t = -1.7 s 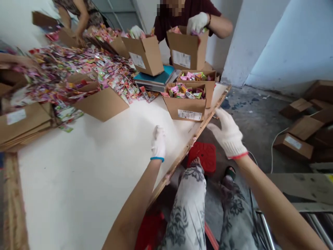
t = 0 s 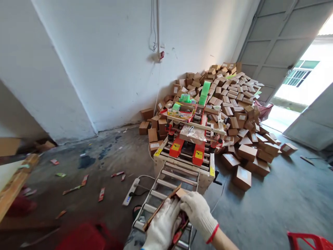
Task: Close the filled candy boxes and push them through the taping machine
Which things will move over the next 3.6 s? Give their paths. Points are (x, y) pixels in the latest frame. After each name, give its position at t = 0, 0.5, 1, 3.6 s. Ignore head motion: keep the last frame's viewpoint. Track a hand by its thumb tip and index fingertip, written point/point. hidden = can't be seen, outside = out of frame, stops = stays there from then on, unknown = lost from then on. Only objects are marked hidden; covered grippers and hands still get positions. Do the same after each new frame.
cardboard candy box: outside outside outside (181, 211)
left hand: (181, 216)/(181, 200) (154, 219)/(153, 198) (170, 214)/(167, 198) (173, 216)/(162, 199)
right hand: (184, 202)/(181, 204) (172, 191)/(176, 195) (172, 188)/(170, 188) (189, 184)/(190, 179)

